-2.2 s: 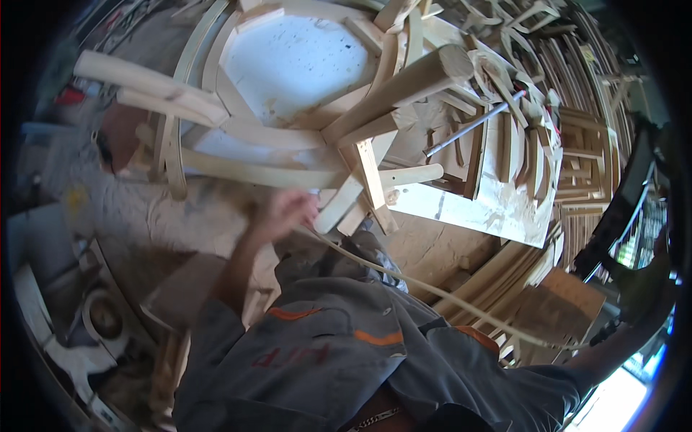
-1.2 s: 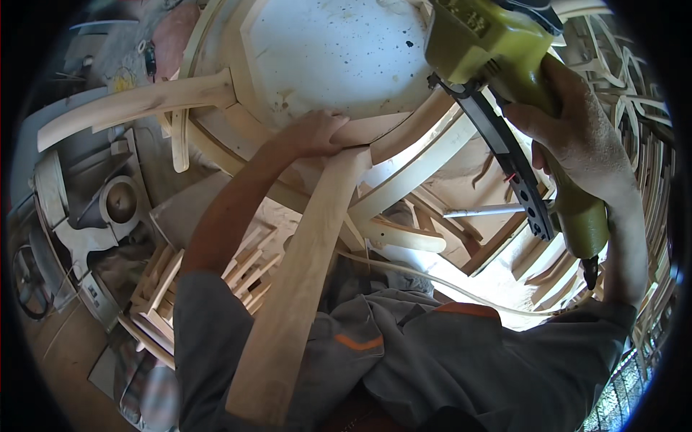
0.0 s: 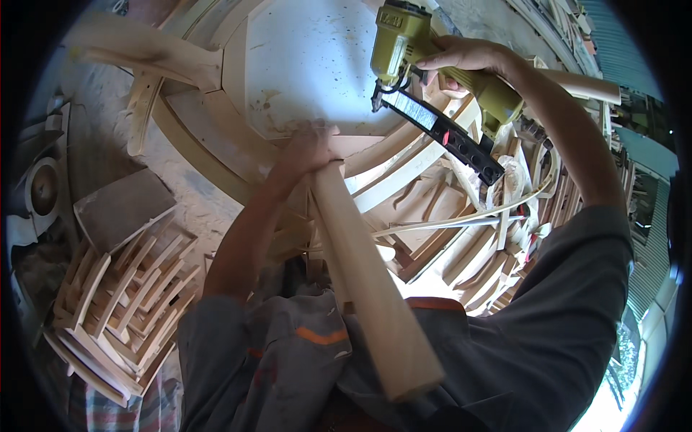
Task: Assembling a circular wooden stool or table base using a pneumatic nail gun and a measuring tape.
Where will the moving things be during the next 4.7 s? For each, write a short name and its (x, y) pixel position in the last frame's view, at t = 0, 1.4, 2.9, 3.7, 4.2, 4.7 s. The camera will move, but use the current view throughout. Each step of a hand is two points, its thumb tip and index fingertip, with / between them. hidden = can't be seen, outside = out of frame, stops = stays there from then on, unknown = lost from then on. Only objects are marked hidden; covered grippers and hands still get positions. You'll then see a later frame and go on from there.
olive-green pneumatic nail gun: (432, 81) (407, 82) (377, 71) (341, 81) (354, 80) (360, 83)
left hand: (337, 150)/(331, 132) (335, 146)/(337, 142) (276, 143)/(271, 143) (274, 144)/(268, 145) (277, 150)/(271, 129) (382, 271)/(346, 255)
right hand: (421, 65)/(421, 60) (402, 78)/(402, 77) (369, 57)/(370, 63) (327, 72)/(328, 75) (345, 71)/(342, 77) (352, 69)/(344, 76)

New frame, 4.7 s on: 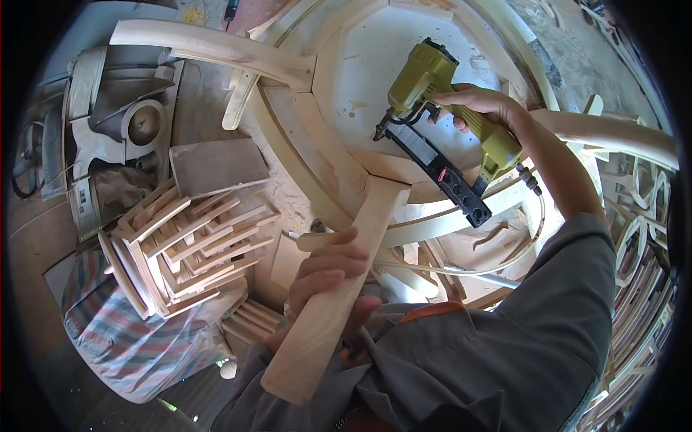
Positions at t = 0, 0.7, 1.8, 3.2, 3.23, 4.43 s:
olive-green pneumatic nail gun: (443, 113) (422, 109) (494, 123) (497, 119) (498, 117) (519, 142)
left hand: (378, 302)/(337, 274) (381, 323)/(342, 290) (387, 325)/(357, 290) (467, 79)/(483, 101) (467, 79)/(483, 100) (508, 67)/(511, 95)
right hand: (434, 97)/(431, 103) (415, 95)/(415, 103) (479, 101)/(480, 108) (485, 95)/(471, 86) (486, 96)/(472, 86) (516, 118)/(505, 96)

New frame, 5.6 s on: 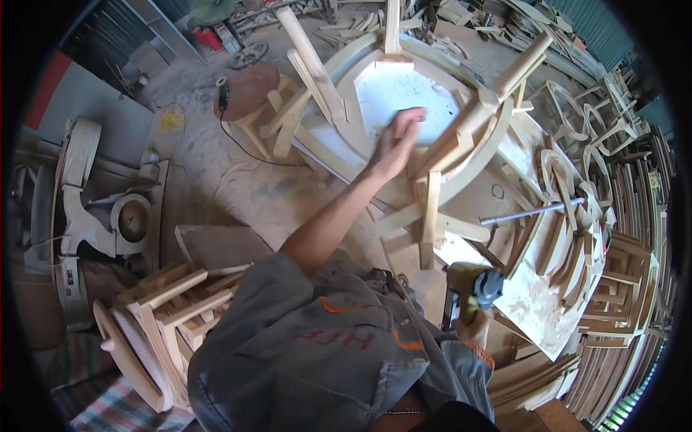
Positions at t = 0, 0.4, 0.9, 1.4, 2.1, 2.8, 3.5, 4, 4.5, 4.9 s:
olive-green pneumatic nail gun: (471, 292) (342, 236) (322, 199) (349, 182) (351, 181) (385, 100) (384, 122) stops
orange and black tape measure: (583, 201) (583, 201) (583, 201) (583, 201) (583, 201) (583, 201) (583, 201) (583, 201) (584, 199) (601, 228)
left hand: (411, 117)/(417, 111) (314, 70)/(315, 50) (315, 68)/(324, 54) (310, 67)/(324, 53) (286, 4)/(290, 28) (296, 7)/(296, 26) (282, 3)/(289, 19) (269, 88)/(262, 86) (451, 284)/(444, 283) (467, 269)/(461, 266)
right hand: (460, 318)/(466, 303) (351, 238)/(360, 225) (308, 222)/(321, 213) (324, 208)/(343, 199) (322, 198)/(338, 199) (373, 135)/(389, 122) (360, 200)/(371, 190) (583, 210)/(588, 209) (586, 209)/(581, 199) (597, 233)/(597, 228)

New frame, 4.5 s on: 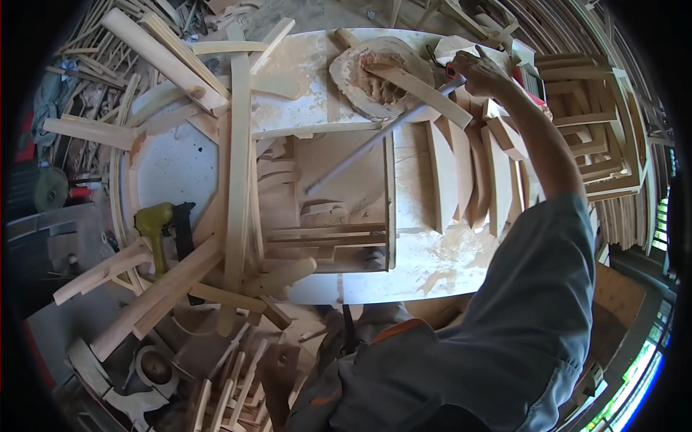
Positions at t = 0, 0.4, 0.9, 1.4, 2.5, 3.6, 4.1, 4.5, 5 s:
orange and black tape measure: (455, 71) (510, 128) (484, 160) (447, 296) (220, 399) (64, 328) hidden (29, 297) (51, 328)
flat wooden glue stick: (419, 92) (419, 92) (394, 112) (419, 121) hidden hidden hidden hidden hidden
left hand: (293, 350)/(288, 351) (296, 332)/(291, 330) (415, 139)/(405, 139) (471, 169)/(461, 149) (132, 403)/(127, 371) (34, 181)/(35, 172) (52, 102)/(61, 89) (68, 79)/(77, 69) (65, 79)/(76, 68)
right hand: (471, 78)/(455, 69) (506, 115)/(502, 105) (486, 139)/(482, 129) (457, 257)/(443, 257) (203, 388)/(213, 388) (103, 339)/(108, 338) (80, 335)/(89, 338) (81, 328)/(89, 334) (71, 324)/(78, 326)

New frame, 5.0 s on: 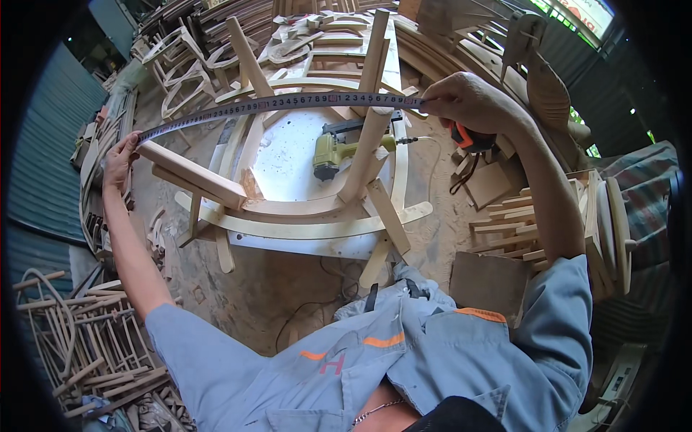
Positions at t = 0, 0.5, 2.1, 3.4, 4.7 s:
orange and black tape measure: (471, 135) (477, 134) (388, 50) (399, 50) (399, 50)
left hand: (134, 136)/(141, 133) (108, 138)/(109, 134) (350, 187)/(330, 197) (380, 103)/(396, 111) (381, 81)/(381, 90)
right hand: (427, 107)/(428, 111) (432, 105)/(428, 110) (375, 60)/(377, 62) (374, 3)/(381, 10) (268, 222)/(266, 204)

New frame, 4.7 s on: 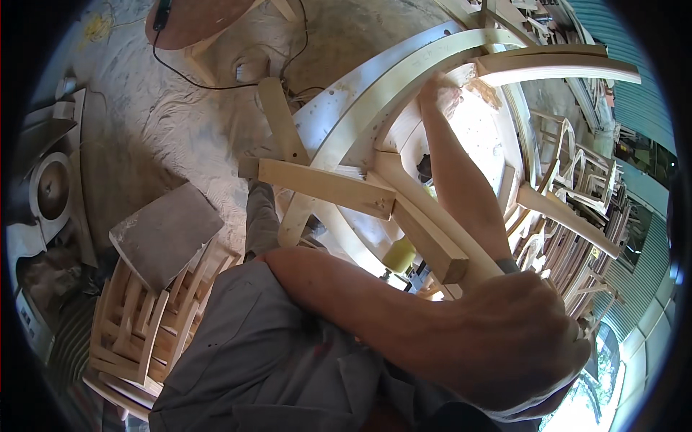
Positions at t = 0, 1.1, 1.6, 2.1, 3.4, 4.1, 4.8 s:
olive-green pneumatic nail gun: (404, 246) (404, 246) (448, 219) (497, 270) (475, 227) (476, 245) (467, 239)
left hand: (551, 367)/(539, 356) (447, 372)/(493, 243) (451, 262)/(482, 231) (439, 277)/(484, 240) (461, 307)/(474, 275) (459, 304)/(476, 270) (468, 302)/(481, 270)
right hand: (436, 71)/(449, 90) (471, 169)/(489, 164) (414, 210)/(449, 201) (474, 241)/(476, 238) (469, 216)/(454, 224) (473, 240)/(456, 243) (463, 236)/(450, 242)

